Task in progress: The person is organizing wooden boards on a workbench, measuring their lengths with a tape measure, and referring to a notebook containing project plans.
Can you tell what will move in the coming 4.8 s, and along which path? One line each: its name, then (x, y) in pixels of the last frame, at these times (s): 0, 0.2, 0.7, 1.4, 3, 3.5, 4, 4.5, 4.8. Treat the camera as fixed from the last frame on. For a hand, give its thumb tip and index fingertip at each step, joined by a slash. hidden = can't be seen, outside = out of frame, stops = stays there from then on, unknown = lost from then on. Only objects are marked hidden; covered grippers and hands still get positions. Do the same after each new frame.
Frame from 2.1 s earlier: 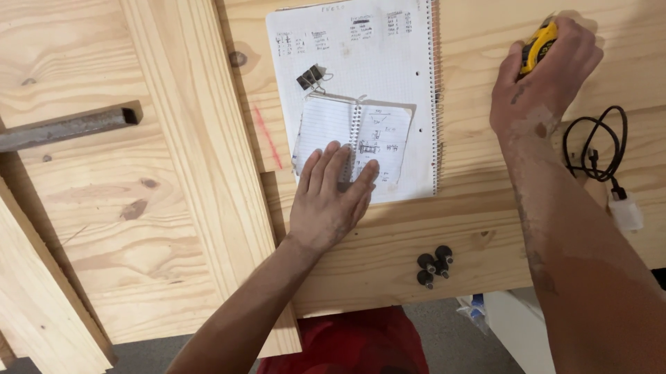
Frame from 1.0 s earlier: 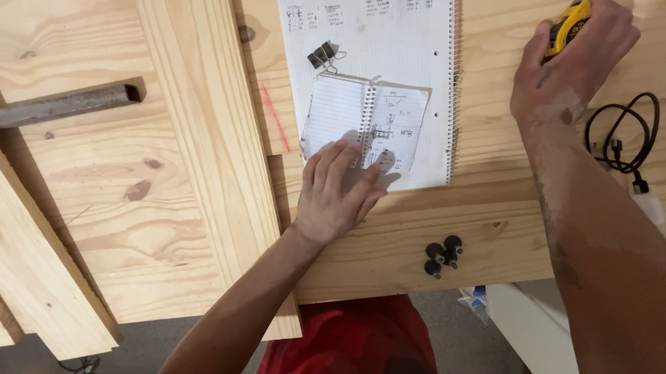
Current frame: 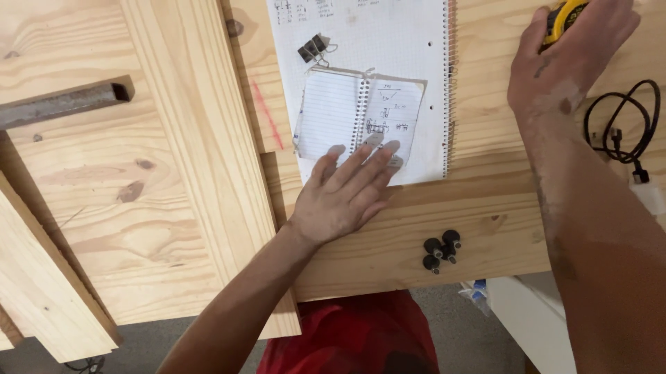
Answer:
left hand: (391, 195)/(394, 164) (394, 194)/(397, 158) (399, 198)/(380, 161) (384, 194)/(369, 193) (381, 183)/(363, 202) (372, 181)/(373, 187) (196, 182)/(192, 173) (157, 207)/(133, 197) (162, 204)/(128, 192)

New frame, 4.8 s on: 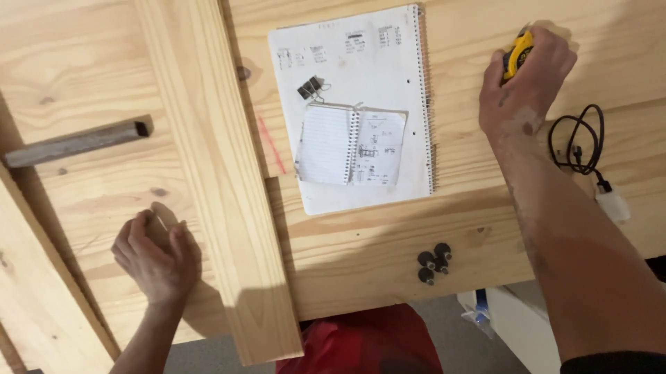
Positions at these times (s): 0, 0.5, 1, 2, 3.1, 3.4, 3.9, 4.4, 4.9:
yellow tape measure: (518, 55) (516, 58) (517, 59) (519, 58) (523, 69) (530, 68) (533, 72) (523, 78) (520, 79)
right hand: (503, 53)/(528, 34) (502, 53)/(528, 35) (503, 55)/(527, 43) (500, 56)/(534, 34) (512, 70)/(535, 46) (521, 72)/(539, 40) (517, 75)/(543, 51) (518, 92)/(529, 67) (515, 65)/(513, 67)

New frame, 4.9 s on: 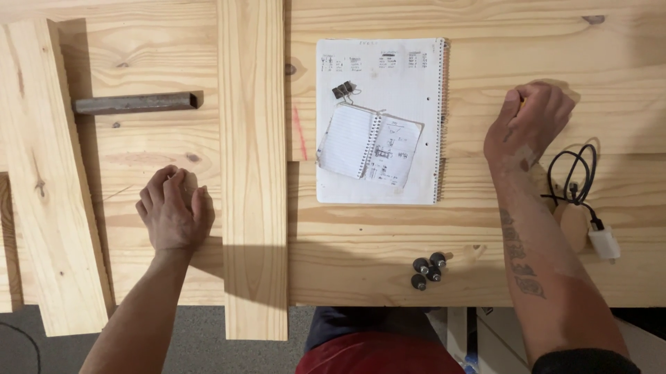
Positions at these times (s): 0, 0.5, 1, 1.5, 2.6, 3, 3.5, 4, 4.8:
yellow tape measure: (523, 106) (524, 102) (519, 105) (523, 103) (518, 95) (514, 93) (518, 95) (525, 100) (525, 101)
right hand: (519, 92)/(518, 97) (524, 96)/(517, 97) (513, 101)/(521, 94) (521, 126)/(524, 98) (522, 98)/(516, 91) (523, 96)/(511, 90) (520, 102)/(519, 90) (522, 107)/(525, 91) (524, 100)/(523, 93)

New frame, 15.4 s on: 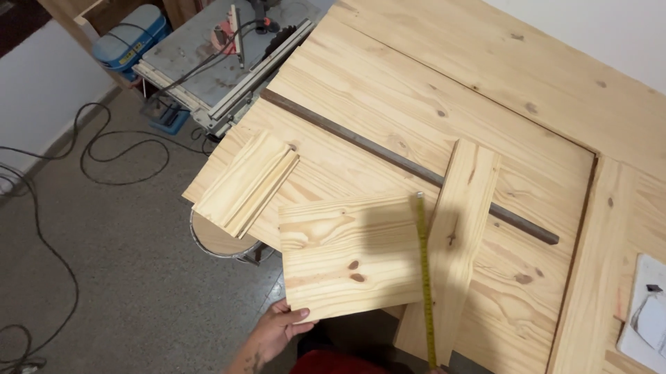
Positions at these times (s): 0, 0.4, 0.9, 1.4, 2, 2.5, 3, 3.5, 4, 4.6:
yellow tape measure: hidden hidden outside (331, 352) (316, 344) (307, 350) (302, 359) (350, 366) (431, 373) (419, 346)
wide pine panel with two dark knots: (353, 257) (343, 250) (335, 246) (350, 240) stops
left hand: (308, 311)/(311, 298) (335, 332)/(330, 308) (361, 321)/(353, 303) (329, 322)/(327, 329) (315, 316)/(321, 314) (319, 314)/(320, 313) (318, 308)/(325, 315) (320, 288)/(323, 292) (282, 254)/(280, 245) (295, 271)/(302, 264)

